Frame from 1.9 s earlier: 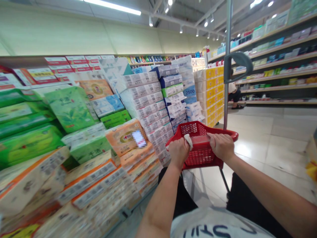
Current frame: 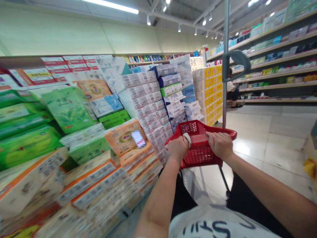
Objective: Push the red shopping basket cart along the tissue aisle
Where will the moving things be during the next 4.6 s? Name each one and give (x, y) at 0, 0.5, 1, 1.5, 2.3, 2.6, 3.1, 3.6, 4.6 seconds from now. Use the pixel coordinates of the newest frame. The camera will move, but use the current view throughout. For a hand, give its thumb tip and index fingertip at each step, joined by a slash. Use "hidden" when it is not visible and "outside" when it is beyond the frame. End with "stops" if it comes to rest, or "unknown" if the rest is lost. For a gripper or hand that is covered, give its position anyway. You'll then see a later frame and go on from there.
left hand: (185, 138)/(183, 142) (185, 139)/(182, 142) (185, 139)/(182, 142) (186, 140)/(184, 142) (186, 138)/(184, 141) (187, 140)/(185, 142) (188, 140)/(185, 140) (188, 139)/(185, 140) (189, 137)/(186, 136)

